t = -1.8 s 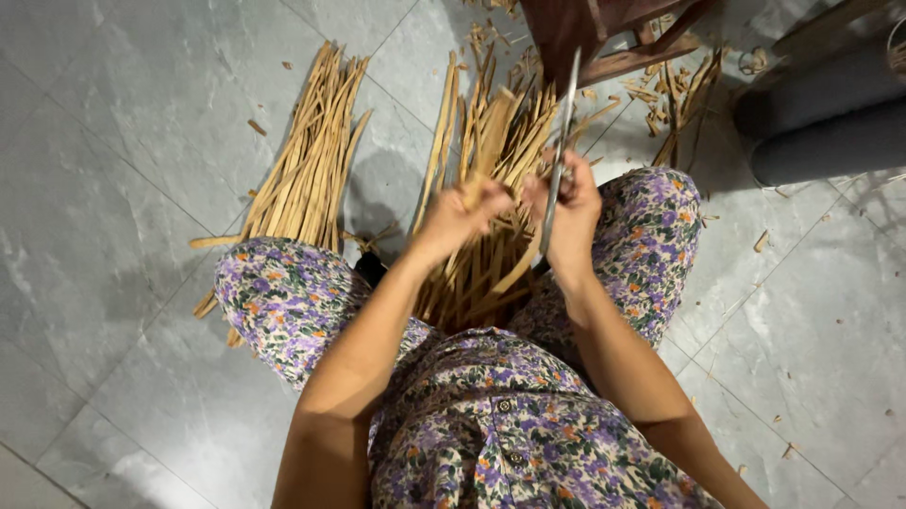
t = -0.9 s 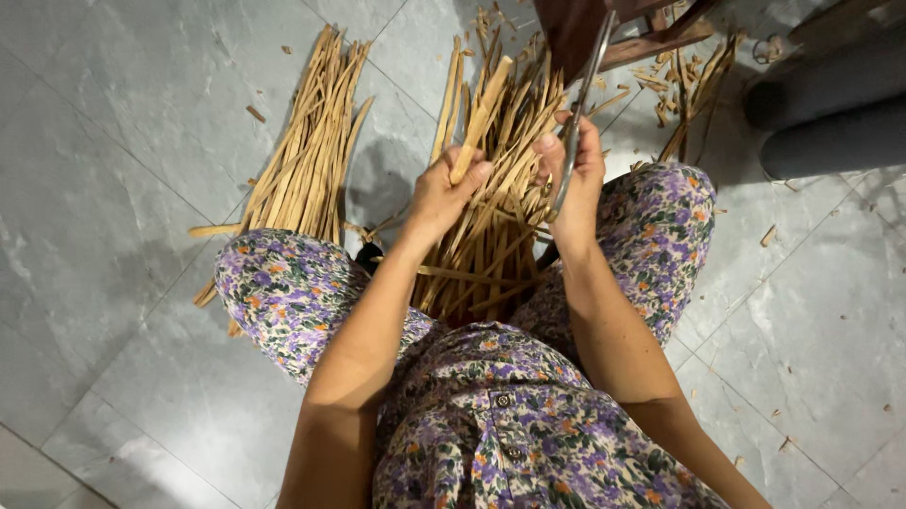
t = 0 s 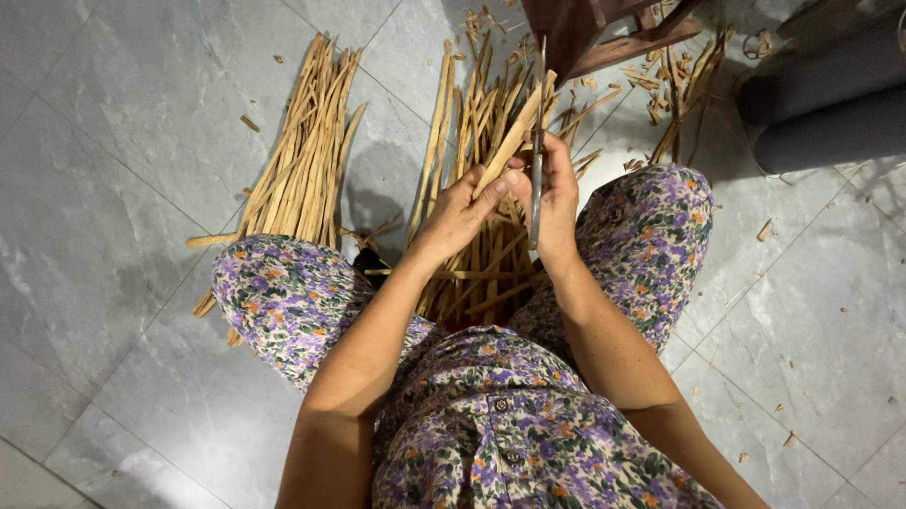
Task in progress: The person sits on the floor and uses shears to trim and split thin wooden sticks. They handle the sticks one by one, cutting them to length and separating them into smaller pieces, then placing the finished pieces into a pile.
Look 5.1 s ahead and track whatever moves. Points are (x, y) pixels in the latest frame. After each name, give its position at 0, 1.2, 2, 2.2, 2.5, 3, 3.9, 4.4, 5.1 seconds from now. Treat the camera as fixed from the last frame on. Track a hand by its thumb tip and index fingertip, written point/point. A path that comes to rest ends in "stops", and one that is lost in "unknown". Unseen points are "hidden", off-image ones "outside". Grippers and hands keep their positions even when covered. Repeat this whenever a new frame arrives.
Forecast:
large metal shears: (538, 148) (602, 138) (597, 128) (597, 131) (605, 138) (575, 132) (543, 135) (569, 123) (562, 102)
wide flat tan stick: (511, 140) (462, 216) (445, 256) hidden hidden hidden hidden hidden hidden
flat pale tan stick: hidden hidden hidden hidden (430, 212) (438, 164) (474, 181) (478, 170) (460, 211)
left hand: (506, 181)/(513, 167) (477, 225)/(483, 206) (463, 242)/(462, 243) (463, 253)/(462, 251) (453, 249)/(442, 242) (446, 164)/(455, 169) (484, 178)/(493, 190) (491, 161)/(501, 167) (482, 216)/(454, 206)
right hand: (507, 171)/(527, 137) (584, 138)/(578, 129) (578, 134)/(572, 127) (574, 137)/(568, 130) (586, 141)/(578, 134) (546, 149)/(544, 138) (517, 161)/(523, 137) (542, 140)/(539, 131) (547, 109)/(540, 102)

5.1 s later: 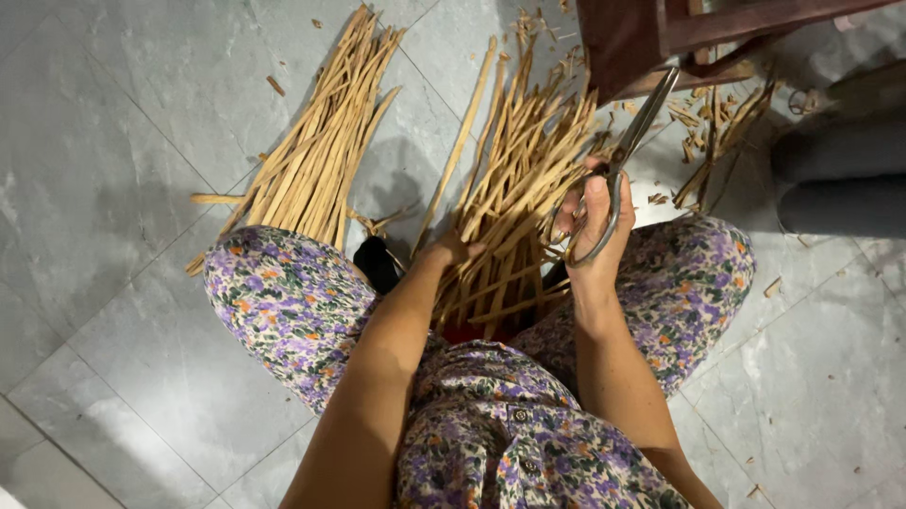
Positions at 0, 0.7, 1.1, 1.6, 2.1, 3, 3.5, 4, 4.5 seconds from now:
large metal shears: (614, 170) (570, 100) (554, 105) (566, 134) (572, 161) (625, 174) (644, 170) (645, 161) (667, 171)
long thin tan stick: hidden (346, 157) (357, 159) (400, 126) (463, 119) (535, 212) (547, 209) (552, 203) (523, 169)
small bunch of tan sticks: hidden (349, 164) (352, 169) (383, 137) (385, 157) stops
left hand: (496, 245)/(468, 226) (363, 140)/(348, 129) (368, 139)/(345, 144) (409, 108)/(401, 99) (468, 102)/(468, 90) (529, 224)/(528, 213) (545, 219)/(541, 205) (547, 216)/(545, 204) (523, 178)/(518, 167)
right hand: (598, 176)/(589, 162) (551, 111)/(547, 106) (534, 109)/(530, 105) (546, 147)/(541, 137) (551, 171)/(548, 158) (593, 190)/(597, 163) (610, 182)/(616, 166) (618, 171)/(623, 153) (648, 174)/(642, 157)

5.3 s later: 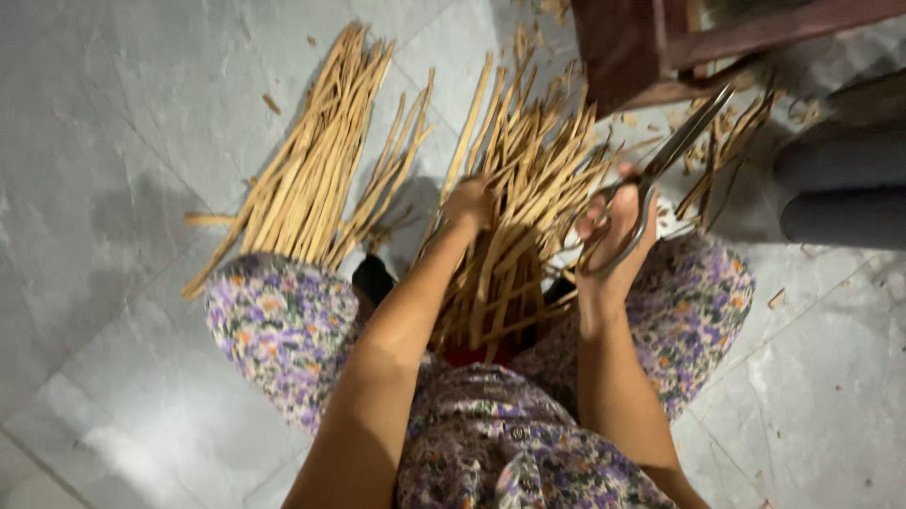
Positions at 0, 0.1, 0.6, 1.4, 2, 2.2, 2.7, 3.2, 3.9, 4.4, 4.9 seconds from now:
large metal shears: (644, 184) (638, 172) (616, 160) (517, 206) (463, 237) (508, 209) (574, 223) (571, 230) (619, 228) (602, 216) (610, 208)
flat tan stick: hidden hidden (409, 163) (488, 137) (437, 173) (448, 188) (504, 225) (520, 240) (533, 244) (507, 193) (479, 221)
left hand: (500, 184)/(494, 174) (449, 159)/(449, 152) (418, 165)/(423, 162) (496, 157)/(489, 124) (437, 126)/(452, 111) (458, 151)/(468, 133) (506, 219)/(506, 200) (522, 242)/(525, 226) (523, 252)/(535, 226) (520, 178)/(515, 140) (488, 205)/(473, 208)
right hand: (634, 189)/(626, 171) (626, 178)/(617, 161) (602, 165)/(589, 152) (482, 238)/(493, 212) (446, 256)/(459, 227) (487, 226)/(502, 196) (545, 252)/(576, 202) (544, 267)/(566, 207) (590, 253)/(607, 207) (576, 242)/(592, 202) (595, 225)/(600, 193)

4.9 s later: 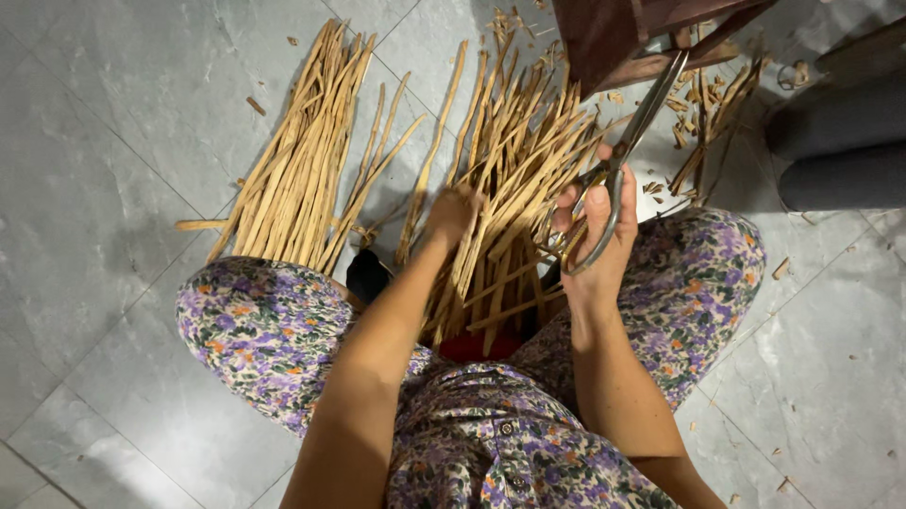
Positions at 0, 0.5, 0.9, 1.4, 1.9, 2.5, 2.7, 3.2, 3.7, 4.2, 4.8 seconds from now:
large metal shears: (614, 165) (583, 138) (585, 142) (615, 172) (631, 190) (629, 179) (640, 180) (629, 145) (588, 119) (596, 147) (655, 154)
long flat tan stick: hidden (361, 179) (381, 197) (500, 154) (518, 231) (524, 233) (514, 220) (450, 197) hidden hidden hidden
long golden stick: hidden hidden hidden hidden hidden hidden hidden (420, 175) (419, 161) (465, 112) (573, 140)
left hand: (484, 187)/(469, 192) (384, 195)/(354, 170) (380, 183)/(376, 180) (501, 166)/(505, 166) (516, 247)/(513, 243) (513, 250)/(510, 242) (507, 234)/(505, 229) (455, 176)/(447, 166) (415, 169)/(404, 169) (458, 152)/(455, 149) (481, 239)/(478, 240)
right hand: (599, 185)/(603, 151) (565, 159)/(571, 133) (567, 163)/(568, 137) (586, 200)/(607, 151) (595, 221)/(626, 163) (603, 210)/(619, 163) (612, 197)/(625, 165) (611, 168)/(615, 138) (573, 132)/(573, 116) (575, 166)/(581, 139) (626, 178)/(649, 145)

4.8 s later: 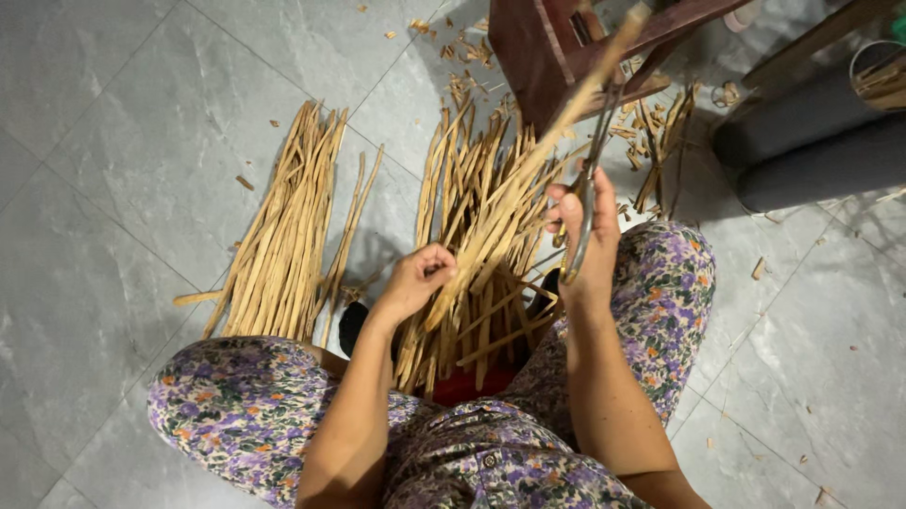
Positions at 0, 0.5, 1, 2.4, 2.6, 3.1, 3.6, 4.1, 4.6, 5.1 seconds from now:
large metal shears: (589, 173) (620, 171) (621, 178) (505, 145) (509, 151) (536, 168) (558, 186) (570, 178) (573, 174) (560, 172)
long golden stick: (527, 173) (532, 214) (520, 222) (454, 234) (454, 234) (454, 234) (454, 234) (454, 234) (454, 234) (437, 242)
slender tan stick: hidden hidden hidden (360, 241) (361, 217) (412, 165) (473, 211) (477, 225) (439, 184) hidden
left hand: (455, 272)/(453, 274) (447, 298)/(446, 295) (443, 303)/(439, 302) (349, 233)/(346, 233) (358, 210)/(354, 221) (406, 175)/(413, 177) (442, 244)/(445, 243) (448, 251)/(449, 249) (430, 204)/(428, 202) (437, 240)/(436, 216)
right hand: (566, 196)/(584, 166) (599, 192)/(615, 160) (594, 194)/(607, 167) (492, 162)/(497, 143) (495, 167)/(498, 149) (521, 190)/(521, 164) (537, 203)/(548, 169) (550, 202)/(562, 170) (563, 187)/(564, 163) (551, 183)/(548, 164)

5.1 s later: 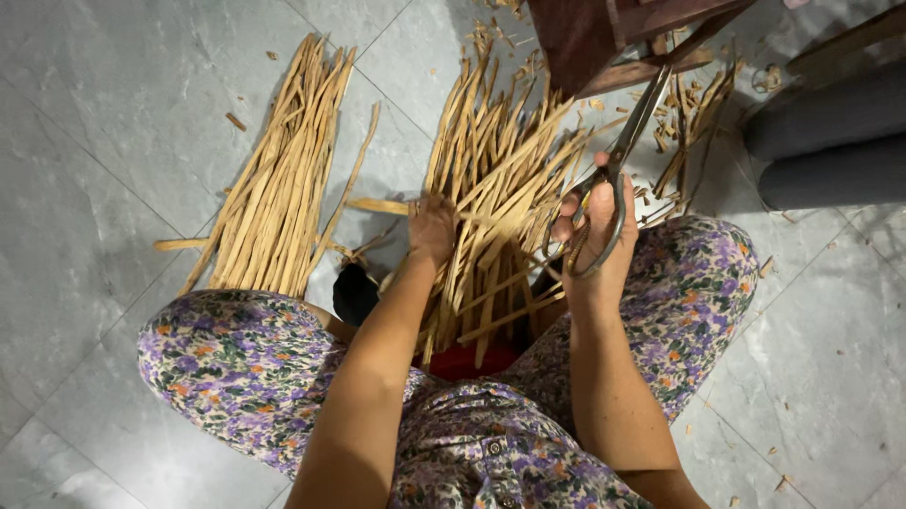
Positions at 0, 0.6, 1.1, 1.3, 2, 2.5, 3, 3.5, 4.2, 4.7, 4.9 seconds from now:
large metal shears: (613, 170) (593, 173) (578, 156) (562, 145) (545, 132) (596, 175) (607, 185) (618, 176) (583, 156) (551, 141) (552, 142)
long golden stick: (446, 213) (442, 247) hidden hidden hidden hidden hidden hidden hidden hidden hidden
thin curved tan stick: (350, 184) (350, 184) (350, 184) (350, 184) (424, 136) (491, 172) (507, 220) (513, 226) hidden hidden hidden
left hand: (449, 214)/(450, 188) (465, 232)/(438, 208) (466, 230)/(439, 217) (393, 160)/(364, 149) (429, 115)/(423, 111) (486, 220)/(486, 218) (499, 261)/(495, 257) (501, 260)/(497, 252) (373, 163)/(346, 159) (302, 183)/(288, 177) (311, 182)/(295, 177)
right hand: (605, 183)/(597, 157) (586, 186)/(577, 160) (572, 164)/(563, 145) (556, 156)/(548, 139) (537, 150)/(527, 133) (572, 202)/(584, 161) (581, 214)/(591, 169) (591, 200)/(600, 165) (576, 171)/(570, 144) (539, 157)/(539, 136) (542, 157)/(539, 136)

